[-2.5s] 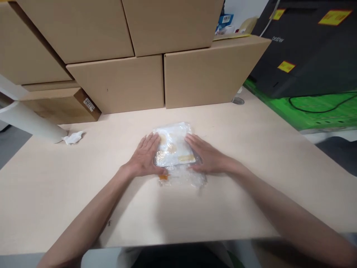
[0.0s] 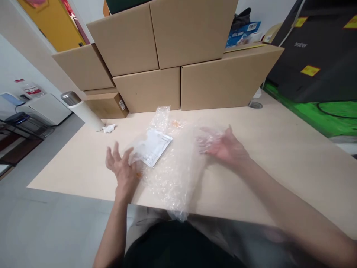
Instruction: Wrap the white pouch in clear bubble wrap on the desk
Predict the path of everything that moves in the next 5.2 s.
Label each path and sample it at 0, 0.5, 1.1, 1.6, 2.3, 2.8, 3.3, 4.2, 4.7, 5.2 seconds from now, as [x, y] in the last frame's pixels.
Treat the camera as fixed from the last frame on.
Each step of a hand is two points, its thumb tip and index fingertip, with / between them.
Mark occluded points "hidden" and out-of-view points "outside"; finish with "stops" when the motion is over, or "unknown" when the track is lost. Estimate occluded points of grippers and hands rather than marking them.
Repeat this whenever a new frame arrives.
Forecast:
white pouch with yellow circles: [152, 147] [152, 147] [176, 149] [157, 156] [145, 158] [142, 158] [145, 159] [168, 157] [164, 162] [203, 145]
clear bubble wrap sheet: [170, 162] [176, 152] [189, 151] [189, 151] [174, 155] [174, 153] [179, 150] [178, 151] [176, 154] [201, 142]
left hand: [135, 157]/[132, 149] [117, 160]/[114, 159] [158, 157]/[156, 165] [143, 162]/[139, 169] [128, 166]/[126, 173] [127, 163]/[128, 162] [128, 158]/[131, 157] [182, 173]/[181, 160] [147, 159]/[150, 155] [212, 154]/[208, 139]
right hand: [226, 125]/[204, 129] [220, 129]/[225, 129] [231, 132]/[233, 130] [230, 134]/[232, 131] [189, 138]/[186, 133] [137, 175]/[138, 163] [142, 174]/[144, 162] [181, 167]/[179, 160] [171, 159]/[168, 156] [213, 150]/[210, 147]

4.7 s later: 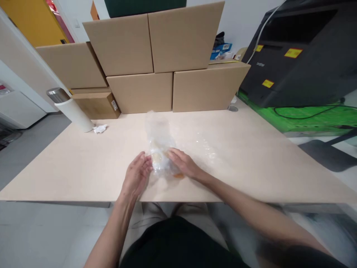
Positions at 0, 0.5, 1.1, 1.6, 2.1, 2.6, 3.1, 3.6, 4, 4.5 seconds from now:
white pouch with yellow circles: [161, 158] [196, 141] [193, 140] [192, 156] [179, 144] [178, 144] [179, 144] [180, 144] [178, 141] [162, 130]
clear bubble wrap sheet: [173, 149] [194, 138] [193, 136] [197, 163] [181, 148] [180, 148] [180, 148] [182, 148] [181, 146] [171, 128]
left hand: [146, 155]/[147, 152] [204, 148]/[199, 136] [206, 154]/[204, 143] [163, 129]/[180, 132] unknown
right hand: [169, 154]/[164, 152] [205, 143]/[201, 142] [195, 134]/[200, 138] [199, 140]/[196, 138] [186, 136]/[188, 130] [189, 160]/[186, 137] [191, 162]/[186, 138] [197, 139]/[196, 134] [194, 140]/[195, 135] [199, 119]/[203, 116]

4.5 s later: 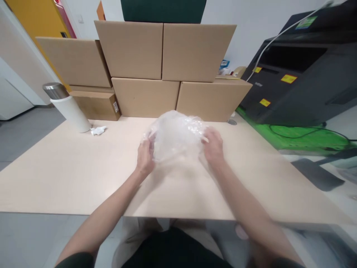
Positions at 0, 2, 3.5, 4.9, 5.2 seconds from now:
white pouch with yellow circles: [167, 138] [186, 152] [152, 153] [181, 152] [178, 151]
clear bubble wrap sheet: [176, 137] [188, 144] [183, 149] [188, 143] [188, 143]
left hand: [147, 135]/[153, 130] [142, 156]/[139, 147] [136, 158]/[134, 165] [189, 162]/[187, 160] [170, 152]/[163, 144]
right hand: [206, 130]/[208, 127] [226, 140]/[228, 137] [169, 151]/[164, 147] [196, 161]/[193, 162] [183, 151]/[181, 157]

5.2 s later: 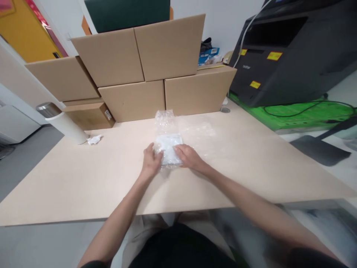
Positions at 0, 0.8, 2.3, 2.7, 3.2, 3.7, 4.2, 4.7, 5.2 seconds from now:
white pouch with yellow circles: [169, 150] [201, 139] [173, 147] [172, 149] [172, 149] [172, 149] [174, 148] [175, 145] [159, 140]
clear bubble wrap sheet: [178, 140] [201, 134] [174, 150] [174, 152] [174, 152] [174, 151] [176, 151] [177, 150] [174, 142]
left hand: [162, 151]/[155, 144] [216, 155]/[214, 144] unknown
right hand: [174, 148]/[173, 155] [229, 142]/[226, 141] [179, 143]/[184, 132] [182, 158]/[181, 136] [181, 158]/[180, 136] [184, 163]/[182, 137] [191, 141]/[190, 140] [188, 144]/[184, 140] [190, 142]/[192, 144]

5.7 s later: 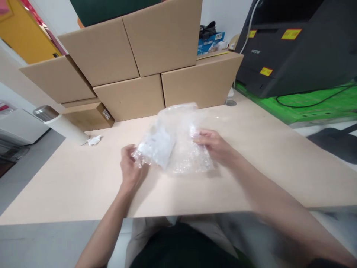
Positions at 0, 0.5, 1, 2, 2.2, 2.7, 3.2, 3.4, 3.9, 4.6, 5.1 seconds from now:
white pouch with yellow circles: [156, 147] [162, 156] [160, 157] [128, 167] [127, 168] [122, 169] [147, 152] [158, 153] [156, 156] [190, 140] [187, 141]
clear bubble wrap sheet: [176, 141] [175, 142] [174, 144] [164, 152] [164, 152] [165, 151] [168, 144] [167, 141] [172, 144] [189, 135] [186, 134]
left hand: [143, 155]/[134, 144] [126, 169]/[122, 164] [142, 163]/[143, 173] [115, 173]/[115, 181] [114, 172]/[115, 178] [115, 169]/[112, 174] [147, 157]/[153, 156] [166, 162]/[166, 157] [147, 153]/[141, 148] [203, 154]/[203, 143] [197, 152]/[198, 142]
right hand: [193, 140]/[197, 140] [201, 135]/[206, 134] [204, 138]/[207, 136] [200, 131]/[203, 124] [150, 158]/[147, 150] [127, 175]/[132, 171] [152, 159]/[148, 161] [170, 163]/[169, 161] [160, 152]/[166, 162] [213, 138]/[212, 137] [183, 129]/[189, 128]

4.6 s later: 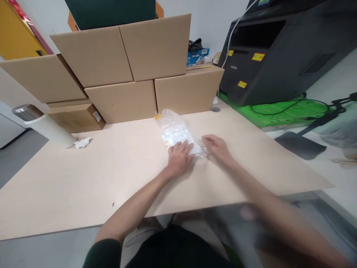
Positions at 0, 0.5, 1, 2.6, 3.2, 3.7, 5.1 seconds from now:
white pouch with yellow circles: [181, 142] [179, 143] [175, 158] [177, 152] [173, 154] stops
clear bubble wrap sheet: [180, 138] [178, 137] [179, 163] [179, 156] [175, 158] stops
left hand: [193, 154]/[192, 145] [188, 153]/[188, 143] [139, 134]/[164, 138] [176, 155]/[180, 158] [173, 166]/[169, 148] [173, 171]/[172, 152] [164, 172]/[159, 143]
right hand: [202, 140]/[201, 139] [175, 131]/[180, 131] [177, 141]/[176, 137] [177, 136]/[182, 138] [176, 138]/[184, 141] [180, 151]/[188, 131] [185, 165]/[187, 134]

